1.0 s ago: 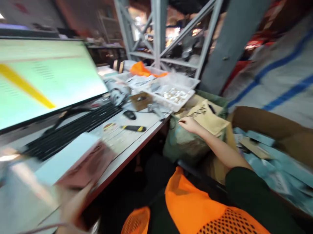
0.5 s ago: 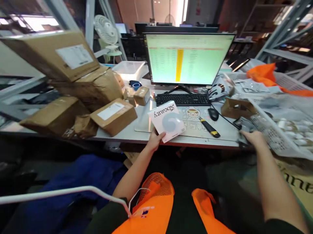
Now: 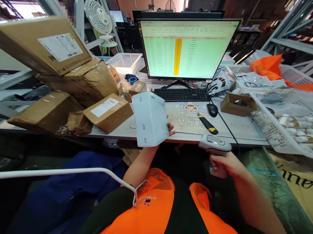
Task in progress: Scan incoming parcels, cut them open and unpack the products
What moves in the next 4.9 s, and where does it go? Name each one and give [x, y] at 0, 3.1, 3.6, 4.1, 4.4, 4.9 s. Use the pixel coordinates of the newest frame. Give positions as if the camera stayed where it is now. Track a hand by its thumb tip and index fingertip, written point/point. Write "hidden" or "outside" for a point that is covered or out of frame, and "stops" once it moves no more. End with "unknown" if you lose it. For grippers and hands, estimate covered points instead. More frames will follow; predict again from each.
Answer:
grey barcode scanner: [216, 147] hidden [199, 127] [243, 128] [248, 130] [248, 130]
medium cardboard parcel with label: [109, 113] [119, 112] [156, 114] [135, 111] [136, 105] [127, 108]
left hand: [153, 118]/[166, 116] [120, 119]/[89, 113] [157, 123]/[130, 114] [120, 116]/[111, 106] [152, 117]/[145, 110] [132, 126]/[128, 113]

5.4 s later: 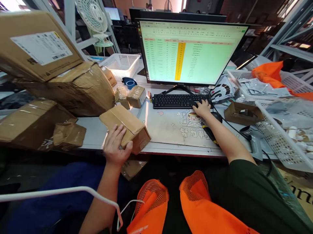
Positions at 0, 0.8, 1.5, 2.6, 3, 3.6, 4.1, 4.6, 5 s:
black and yellow utility knife: [209, 133] [209, 133] [175, 149] [209, 147] [177, 148] [177, 139] [194, 121] [177, 134] [165, 133]
medium cardboard parcel with label: [126, 129] [127, 130] [142, 128] [127, 129] [145, 129] [142, 128] [142, 127] [161, 127] [171, 128]
left hand: [130, 140]/[126, 129] [128, 141]/[125, 132] [147, 141]/[145, 128] [110, 137]/[108, 131] [137, 132]/[134, 122] [155, 139]/[149, 133] [156, 142]/[149, 134] [151, 133]/[143, 121] [165, 138]/[160, 128]
right hand: [193, 106]/[196, 103] [196, 109]/[198, 105] [179, 154]/[175, 141] [208, 152]/[206, 142] [179, 152]/[174, 140] [178, 143]/[172, 134] [192, 126]/[189, 116] [183, 137]/[178, 126] [173, 133]/[170, 126]

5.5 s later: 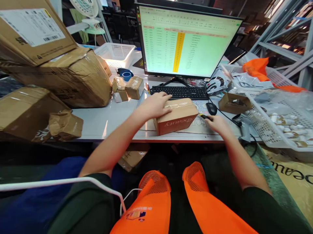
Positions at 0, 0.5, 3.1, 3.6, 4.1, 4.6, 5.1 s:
grey barcode scanner: [244, 128] [244, 128] [244, 128] [244, 128] [244, 128] [245, 125] [226, 142]
black and yellow utility knife: [206, 118] [214, 124] stops
white and pale blue product box: hidden [174, 110] hidden hidden [159, 112] [159, 111] [143, 125]
left hand: [170, 110]/[171, 98] [166, 93]/[170, 92] unknown
right hand: [206, 117]/[208, 117] [189, 116]/[192, 108] unknown

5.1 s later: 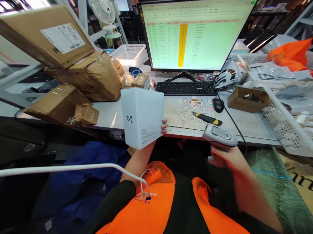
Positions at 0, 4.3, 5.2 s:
grey barcode scanner: [220, 139] [250, 121] [256, 123]
small crumpled taped parcel: [87, 115] [146, 112] [149, 123]
left hand: [149, 115]/[160, 115] [142, 120]/[139, 115] [143, 129]/[139, 118]
right hand: [210, 148]/[210, 146] [247, 119]/[252, 124] [200, 97]/[202, 94]

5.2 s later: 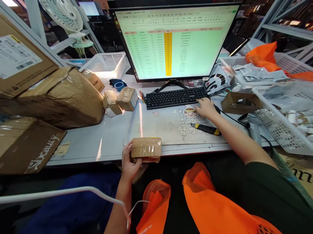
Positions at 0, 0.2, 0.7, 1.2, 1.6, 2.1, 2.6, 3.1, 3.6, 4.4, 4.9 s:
black and yellow utility knife: [206, 129] [202, 125] [196, 148] [182, 143] [181, 138] [182, 138] [186, 140] [186, 141] [185, 142] [187, 136] [198, 137]
small crumpled taped parcel: [146, 150] [153, 149] [165, 138] [164, 134] [163, 130] [165, 130] [166, 132] [165, 131] [166, 133] [165, 135] [153, 138]
left hand: [139, 155]/[132, 144] [145, 158]/[141, 142] [164, 147]/[166, 135] [167, 143]/[165, 130] [164, 136]/[163, 125] [166, 139]/[164, 126] [168, 140]/[166, 127] [168, 139]/[166, 127] [168, 141]/[166, 128] [167, 145]/[167, 133] [149, 147]/[142, 137]
right hand: [195, 106]/[196, 102] [200, 123]/[201, 118] [200, 153]/[195, 144] [189, 150]/[183, 142] [187, 145]/[182, 137] [190, 145]/[184, 137] [193, 146]/[186, 138] [193, 145]/[186, 138] [192, 148]/[186, 140] [197, 137]/[193, 130] [201, 143]/[196, 136]

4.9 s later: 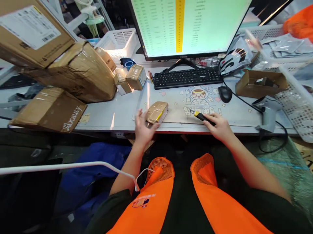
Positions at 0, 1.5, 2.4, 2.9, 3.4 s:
black and yellow utility knife: [202, 117] [184, 110] [165, 116] [174, 113] [214, 107]
small crumpled taped parcel: [157, 113] [151, 112] [162, 114] [165, 114] [169, 114]
left hand: [153, 120]/[147, 111] [161, 123]/[150, 115] [162, 121]/[160, 118] [165, 121]/[164, 117] [164, 112]/[164, 104]
right hand: [203, 121]/[200, 115] [188, 114]/[186, 109] [170, 118]/[169, 116] [176, 114]/[177, 113] [210, 109]/[212, 105]

